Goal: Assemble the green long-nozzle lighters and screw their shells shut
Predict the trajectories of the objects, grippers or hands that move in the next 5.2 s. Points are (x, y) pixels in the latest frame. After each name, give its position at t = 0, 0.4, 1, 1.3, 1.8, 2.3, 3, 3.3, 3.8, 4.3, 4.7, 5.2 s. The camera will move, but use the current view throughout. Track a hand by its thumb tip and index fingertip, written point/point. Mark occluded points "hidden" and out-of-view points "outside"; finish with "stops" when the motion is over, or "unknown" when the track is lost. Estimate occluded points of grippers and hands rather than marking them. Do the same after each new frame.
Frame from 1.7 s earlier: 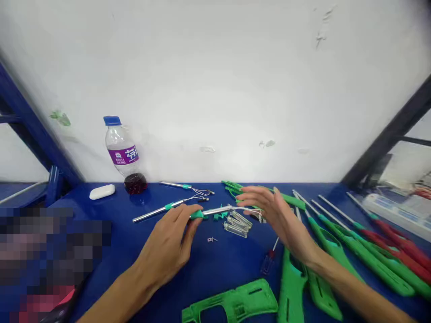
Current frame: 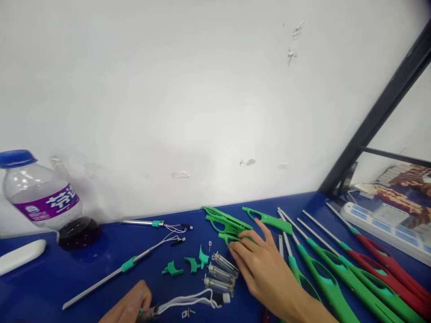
metal nozzle tube with teal slider and wires: hidden (161, 293) (149, 293) (156, 289) (164, 291) (180, 297) (194, 315) (194, 322) outside outside (193, 317) (184, 311)
green lighter shell cover: (228, 219) (227, 217) (253, 222) stops
right hand: (233, 251)/(226, 255) (244, 232)/(233, 230) (265, 228)/(262, 217) (265, 217)/(260, 207) (244, 273)/(224, 250) (217, 308)/(205, 282) (225, 322)/(215, 311) outside/(219, 316) outside/(217, 322) outside (217, 319)/(206, 309) (217, 301)/(211, 298)

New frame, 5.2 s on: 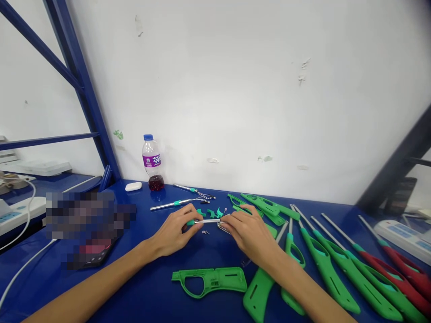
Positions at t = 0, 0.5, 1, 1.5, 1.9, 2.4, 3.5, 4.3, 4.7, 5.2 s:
metal nozzle tube with teal slider and wires: (205, 222) (207, 226) (207, 226) (207, 234) (203, 220) (205, 219) (161, 286) (164, 287) (163, 291) (168, 286)
left hand: (202, 223)/(203, 224) (202, 224)/(200, 229) (201, 224)/(205, 218) (204, 231)/(207, 226) (200, 220)/(202, 217) (199, 218)/(203, 216) (164, 275)/(179, 274) (168, 276)/(175, 288) (169, 276)/(179, 285) (169, 273)/(178, 284)
right hand: (223, 223)/(220, 223) (232, 222)/(219, 223) (233, 220)/(219, 220) (221, 228)/(215, 230) (238, 206)/(240, 220) (227, 225)/(231, 223) (211, 285)/(211, 287) (217, 279)/(212, 292) (218, 285)/(215, 296) (216, 289)/(215, 298)

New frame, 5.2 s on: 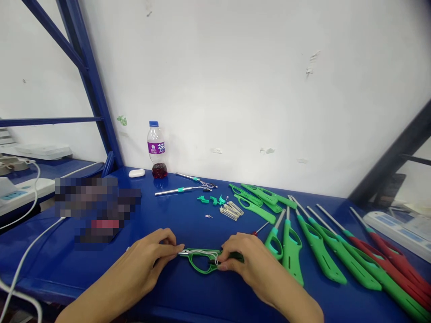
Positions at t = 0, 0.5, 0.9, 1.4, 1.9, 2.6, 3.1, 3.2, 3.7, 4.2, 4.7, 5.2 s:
teal plastic trigger: (203, 199) (203, 199) (203, 199) (203, 199) (209, 214) (211, 254) (206, 268) (203, 268) (203, 264) (201, 261) (203, 259) (208, 261)
left hand: (176, 249)/(185, 259) (176, 249)/(185, 257) (181, 238)/(185, 224) (206, 203)/(207, 198) (207, 212)/(210, 211) (204, 253)/(206, 258) (202, 268)/(216, 269) (200, 271)/(213, 273) (194, 260)/(202, 264) (177, 256)/(195, 260) (186, 253)/(197, 260) (193, 253)/(205, 258)
right hand: (220, 263)/(220, 270) (222, 262)/(223, 272) (223, 263)/(229, 271) (225, 265)/(225, 271) (222, 266)/(225, 271) (222, 264)/(224, 268) (223, 264)/(225, 268) (224, 264)/(225, 268) (223, 264)/(225, 267) (222, 264)/(226, 270) (223, 257)/(223, 263) (221, 257)/(222, 266)

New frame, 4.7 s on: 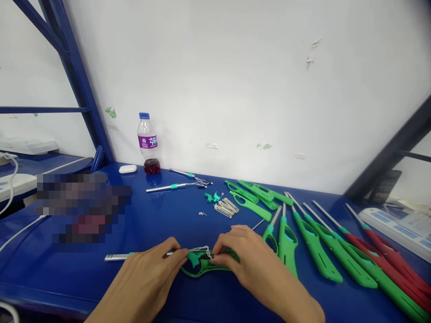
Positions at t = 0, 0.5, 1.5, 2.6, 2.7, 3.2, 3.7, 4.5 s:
metal nozzle tube with teal slider and wires: (156, 254) (153, 257) (154, 261) (153, 261) (152, 261) (152, 263) (150, 264) (157, 260)
left hand: (175, 252)/(187, 259) (183, 253)/(196, 257) (173, 257)/(197, 255) (170, 258)/(196, 255) (175, 260)/(196, 259) (187, 268)/(198, 266) (187, 269)/(198, 270) (164, 257)/(176, 252)
right hand: (215, 256)/(215, 263) (212, 256)/(213, 266) (213, 264)/(210, 270) (212, 260)/(209, 270) (211, 261)/(208, 269) (212, 262)/(211, 265) (212, 261)/(210, 275) (211, 270)/(208, 278)

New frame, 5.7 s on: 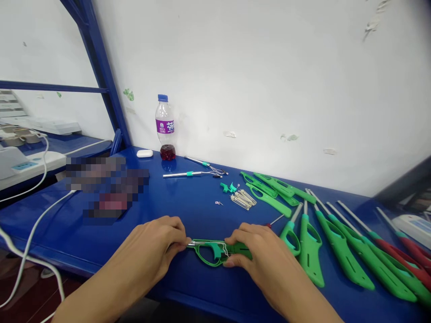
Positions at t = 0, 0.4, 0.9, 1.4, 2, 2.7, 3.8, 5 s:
small clear gas tank: hidden hidden hidden (243, 201) (234, 200) (241, 193) (247, 193) (245, 196)
tiny metal valve lever: (218, 203) (218, 203) (218, 203) (216, 201) (215, 200) (229, 188) (234, 184) (234, 189)
left hand: (180, 239)/(186, 255) (198, 239)/(204, 241) (200, 226)/(210, 221) (216, 204)/(226, 203) (217, 203)/(218, 199) (231, 193)/(230, 187) (233, 186)/(230, 182) (236, 187)/(231, 188)
right hand: (231, 257)/(225, 251) (227, 258)/(221, 238) (246, 231)/(238, 232) (244, 193)/(243, 199) (233, 201)/(239, 200) (237, 192)/(240, 189) (238, 190)/(247, 197) (238, 193)/(244, 199)

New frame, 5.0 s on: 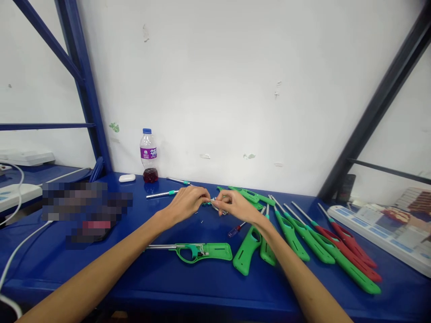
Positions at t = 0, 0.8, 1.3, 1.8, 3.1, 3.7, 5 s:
metal nozzle tube with teal slider and wires: (166, 247) (166, 247) (166, 247) (166, 247) (166, 247) (151, 248) (150, 255)
open green lighter shell half: (204, 252) (204, 252) (204, 252) (204, 252) (204, 252) (197, 242) (199, 246)
small clear gas tank: (217, 204) (219, 205) (217, 206) (217, 208) (215, 208) (202, 238) (189, 258)
left hand: (211, 199)/(208, 200) (206, 249)/(202, 248) (202, 244)/(203, 249) (200, 241)/(202, 248) (203, 241)/(199, 242) (189, 225)/(186, 233) (181, 225)/(186, 227)
right hand: (211, 201)/(217, 207) (215, 207)/(218, 206) (213, 207)/(216, 208) (212, 208)/(216, 208) (211, 210)/(214, 210) (205, 235)/(201, 246) (194, 258)/(184, 242)

